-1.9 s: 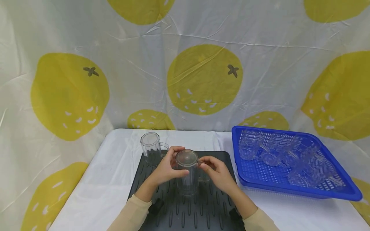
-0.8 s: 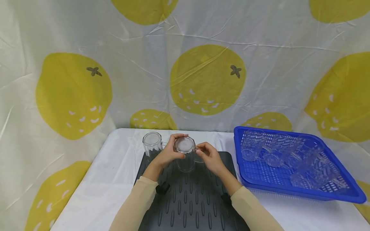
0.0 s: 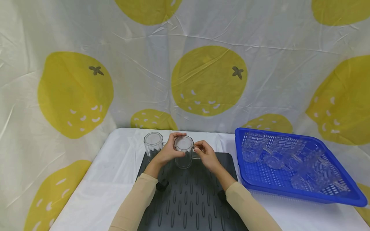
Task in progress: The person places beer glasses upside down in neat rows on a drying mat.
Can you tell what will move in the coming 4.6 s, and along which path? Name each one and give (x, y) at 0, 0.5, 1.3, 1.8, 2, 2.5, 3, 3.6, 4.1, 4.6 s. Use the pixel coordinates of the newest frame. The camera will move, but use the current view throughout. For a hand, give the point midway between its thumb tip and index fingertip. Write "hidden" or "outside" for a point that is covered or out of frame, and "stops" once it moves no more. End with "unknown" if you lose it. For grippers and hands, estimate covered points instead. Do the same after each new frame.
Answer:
left hand: (187, 144) (188, 144) (188, 140) (184, 142) (181, 146) (172, 164) (168, 183) (161, 196) (158, 204) (157, 205)
right hand: (198, 148) (199, 147) (201, 145) (206, 147) (209, 149) (220, 156) (226, 166) (239, 171) (267, 166) (318, 171)

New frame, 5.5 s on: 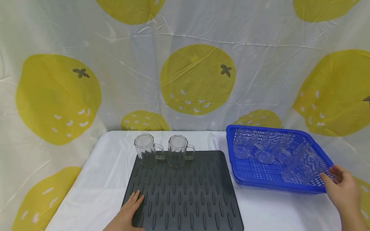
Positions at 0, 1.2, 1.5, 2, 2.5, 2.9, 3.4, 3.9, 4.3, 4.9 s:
clear glass beer mug: (300, 169) (300, 169) (299, 169) (302, 166) (306, 165) (306, 162) (306, 160) (304, 156) (300, 155) (286, 160)
right hand: (337, 170) (322, 175) (322, 174) (324, 172) (329, 170) (330, 166) (334, 162) (333, 158) (329, 159) (317, 165)

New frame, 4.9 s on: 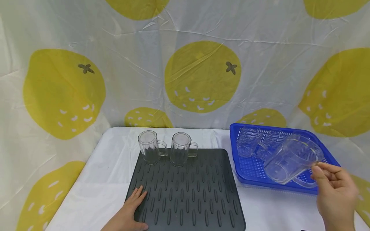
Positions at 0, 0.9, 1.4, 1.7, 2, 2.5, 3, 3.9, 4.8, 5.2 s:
clear glass beer mug: (291, 160) (263, 166) (244, 173) (235, 177) (230, 178) (217, 182) (207, 182) (206, 184) stops
right hand: (322, 166) (288, 172) (269, 178) (260, 181) (254, 181) (239, 183) (229, 183) (228, 185) (227, 185) (226, 187)

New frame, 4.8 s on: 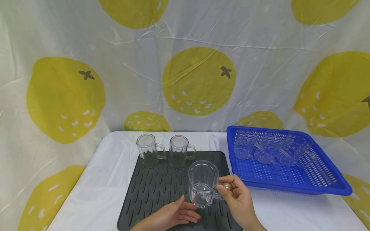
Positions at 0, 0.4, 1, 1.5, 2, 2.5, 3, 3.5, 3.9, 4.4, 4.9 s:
clear glass beer mug: (203, 184) (201, 186) (198, 186) (195, 195) (191, 199) (190, 203) (189, 204) (191, 204) (193, 202) (197, 190) (200, 188)
left hand: (194, 204) (198, 202) (199, 196) (196, 186) (193, 181) (194, 182) (195, 183) (195, 183) (197, 184) (202, 182) (206, 183)
right hand: (223, 185) (221, 187) (219, 191) (217, 200) (213, 210) (211, 217) (210, 219) (218, 203) (219, 192) (221, 180) (220, 180)

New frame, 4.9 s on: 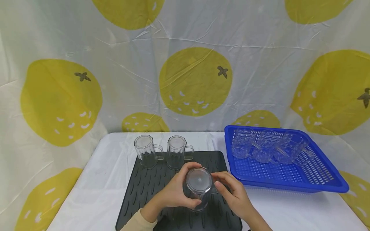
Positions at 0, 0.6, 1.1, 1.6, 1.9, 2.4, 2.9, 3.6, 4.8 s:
clear glass beer mug: (198, 189) (200, 186) (203, 180) (203, 166) (204, 158) (204, 151) stops
left hand: (204, 183) (206, 180) (208, 174) (208, 159) (209, 150) (210, 143) (211, 144) (210, 145) (202, 151)
right hand: (219, 180) (218, 181) (221, 174) (220, 160) (220, 151) (220, 144) (220, 146) (220, 149) (242, 142)

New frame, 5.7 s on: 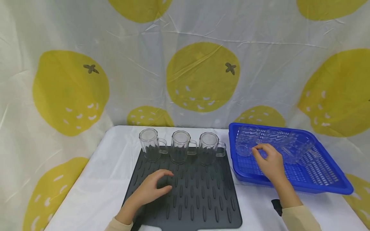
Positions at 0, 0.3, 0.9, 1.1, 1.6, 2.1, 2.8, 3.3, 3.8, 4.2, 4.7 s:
left hand: (177, 182) (162, 188) (149, 196) (149, 198) (149, 203) stops
right hand: (258, 150) (263, 150) (268, 144) (267, 142) (266, 141) (265, 139) (261, 142) (260, 145) (263, 143) (265, 141) (270, 139)

